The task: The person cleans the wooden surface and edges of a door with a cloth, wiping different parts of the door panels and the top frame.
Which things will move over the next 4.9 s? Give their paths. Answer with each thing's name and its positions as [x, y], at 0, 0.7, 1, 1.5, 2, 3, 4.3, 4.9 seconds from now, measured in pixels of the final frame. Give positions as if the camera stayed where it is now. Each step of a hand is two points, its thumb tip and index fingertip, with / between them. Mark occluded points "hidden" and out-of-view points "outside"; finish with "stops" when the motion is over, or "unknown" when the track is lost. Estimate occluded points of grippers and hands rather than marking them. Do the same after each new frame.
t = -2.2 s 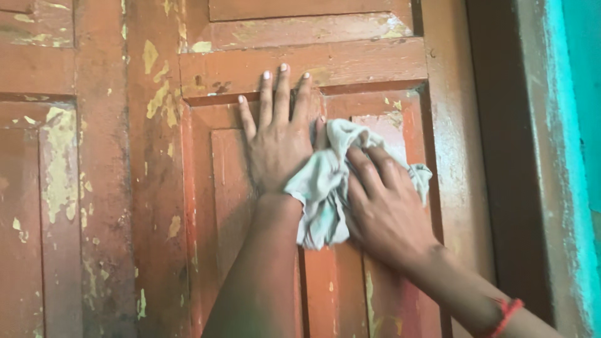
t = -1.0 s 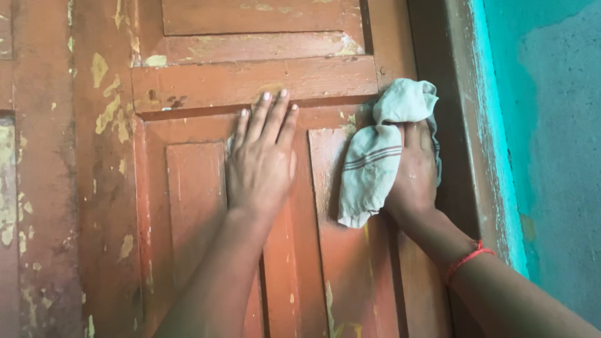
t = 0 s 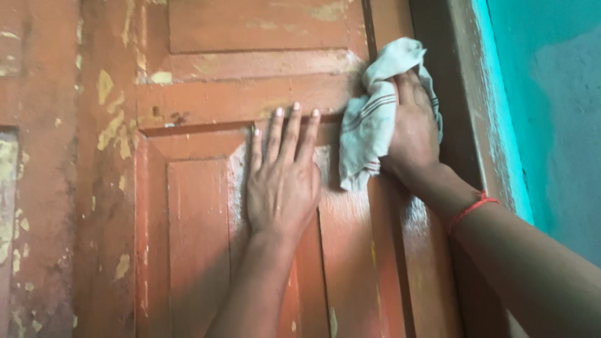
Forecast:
white striped cleaning cloth: [383, 108] [403, 264] [412, 291] [393, 132] [260, 89] [186, 83] [223, 76] [68, 75]
left hand: [311, 161]/[313, 111] [313, 162]/[310, 111] [315, 162]/[310, 112] [302, 131]/[290, 94] [196, 85]/[165, 39] [113, 90]/[88, 46] outside [13, 98]/outside
right hand: [368, 114]/[380, 80] [391, 261]/[405, 224] [399, 288]/[419, 249] [394, 111]/[388, 95] [263, 83]/[262, 62] [196, 82]/[188, 55] [215, 63]/[215, 42] [97, 79]/[102, 39]

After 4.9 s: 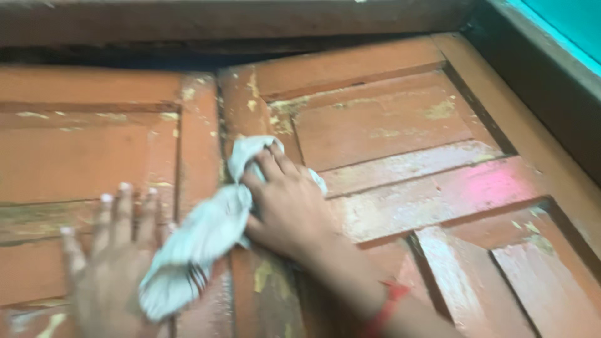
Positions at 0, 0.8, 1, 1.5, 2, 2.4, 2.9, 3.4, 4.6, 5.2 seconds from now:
white striped cleaning cloth: [221, 216] [190, 236] [187, 207] [200, 231] [218, 142] [288, 73] [301, 36] [239, 45] [374, 29] [449, 28]
left hand: [165, 246]/[149, 185] [168, 214]/[149, 157] [161, 219]/[147, 159] [165, 208]/[144, 155] [157, 203]/[149, 154] [157, 195]/[136, 150] [206, 56]/outside [199, 36]/outside [189, 38]/outside [261, 39]/outside
right hand: [246, 215]/[249, 176] [186, 265]/[193, 205] [178, 203]/[193, 152] [214, 245]/[219, 187] [220, 126]/[233, 97] [271, 87]/[270, 52] [295, 26]/outside [262, 49]/outside outside outside

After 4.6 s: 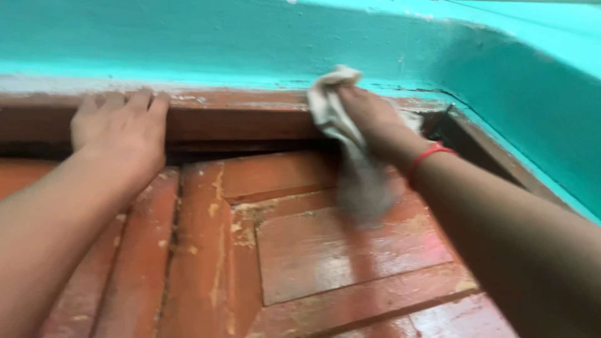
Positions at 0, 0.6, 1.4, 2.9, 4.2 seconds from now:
white striped cleaning cloth: [347, 131] [420, 130] [301, 135] outside outside
left hand: [152, 138]/[162, 92] [232, 139]/[241, 85] [107, 141]/[102, 77] outside outside
right hand: [347, 104]/[341, 88] [416, 93]/[416, 89] [296, 120]/[288, 74] outside outside

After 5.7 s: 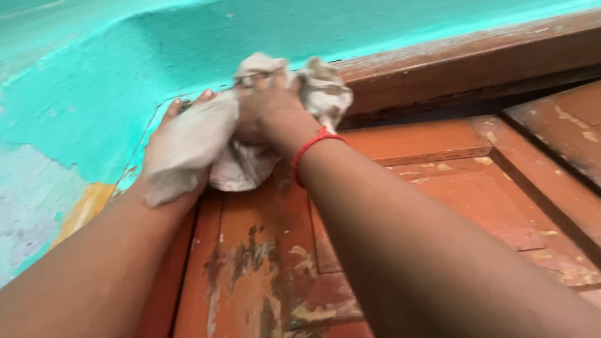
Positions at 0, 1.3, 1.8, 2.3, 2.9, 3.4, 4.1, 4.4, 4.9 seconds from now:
white striped cleaning cloth: [239, 127] [197, 110] [385, 120] [464, 93] [240, 161] [366, 123] outside [568, 75] [511, 113]
left hand: [203, 146]/[227, 99] [227, 142]/[229, 99] [192, 141]/[234, 98] [228, 139]/[237, 93] [203, 118]/[215, 94] [221, 151]/[219, 101] [481, 86]/[461, 27] [472, 98]/[453, 37] [464, 87]/[452, 33]
right hand: [250, 124]/[240, 83] [234, 117]/[237, 81] [382, 99]/[335, 59] [431, 74]/[429, 45] [227, 149]/[212, 74] [400, 116]/[375, 47] [579, 41]/outside [503, 67]/[499, 12] [515, 73]/[499, 39]

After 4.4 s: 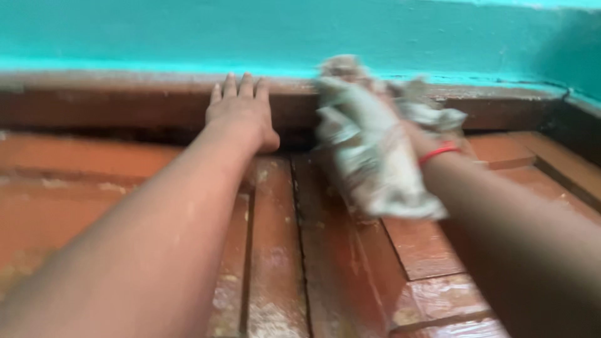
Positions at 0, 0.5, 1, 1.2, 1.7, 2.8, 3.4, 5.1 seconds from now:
white striped cleaning cloth: [376, 141] [297, 160] [478, 155] [540, 145] [532, 130] [195, 241] outside outside
left hand: [266, 139]/[258, 79] [275, 128]/[272, 77] [439, 123]/[438, 78] [483, 125]/[502, 79] [442, 115]/[445, 79] [196, 176]/[198, 157] [177, 256]/[193, 234] outside
right hand: [326, 121]/[327, 72] [296, 123]/[292, 91] [450, 111]/[444, 85] [490, 104]/[481, 91] [509, 88]/[497, 89] [213, 215]/[218, 180] [195, 312]/[214, 242] outside

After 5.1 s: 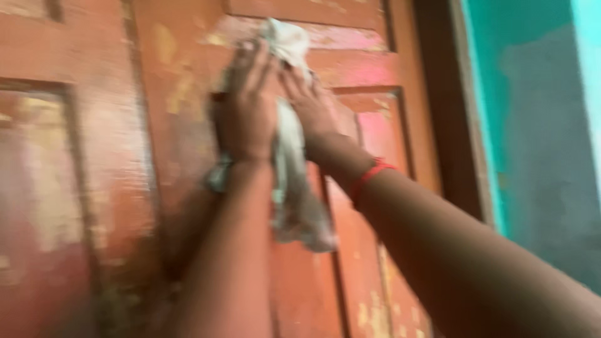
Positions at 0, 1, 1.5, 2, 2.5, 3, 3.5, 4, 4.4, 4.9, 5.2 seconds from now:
white striped cleaning cloth: [289, 131] [335, 149] [283, 132] [188, 115] [189, 117] [169, 118] [30, 89] [40, 104] [92, 127] [88, 120] [78, 96]
right hand: [287, 132]/[279, 86] [307, 95]/[304, 69] [265, 84]/[280, 54] [193, 82]/[186, 51] [171, 74]/[170, 50] [131, 62]/[142, 42] outside [1, 58]/outside outside outside outside

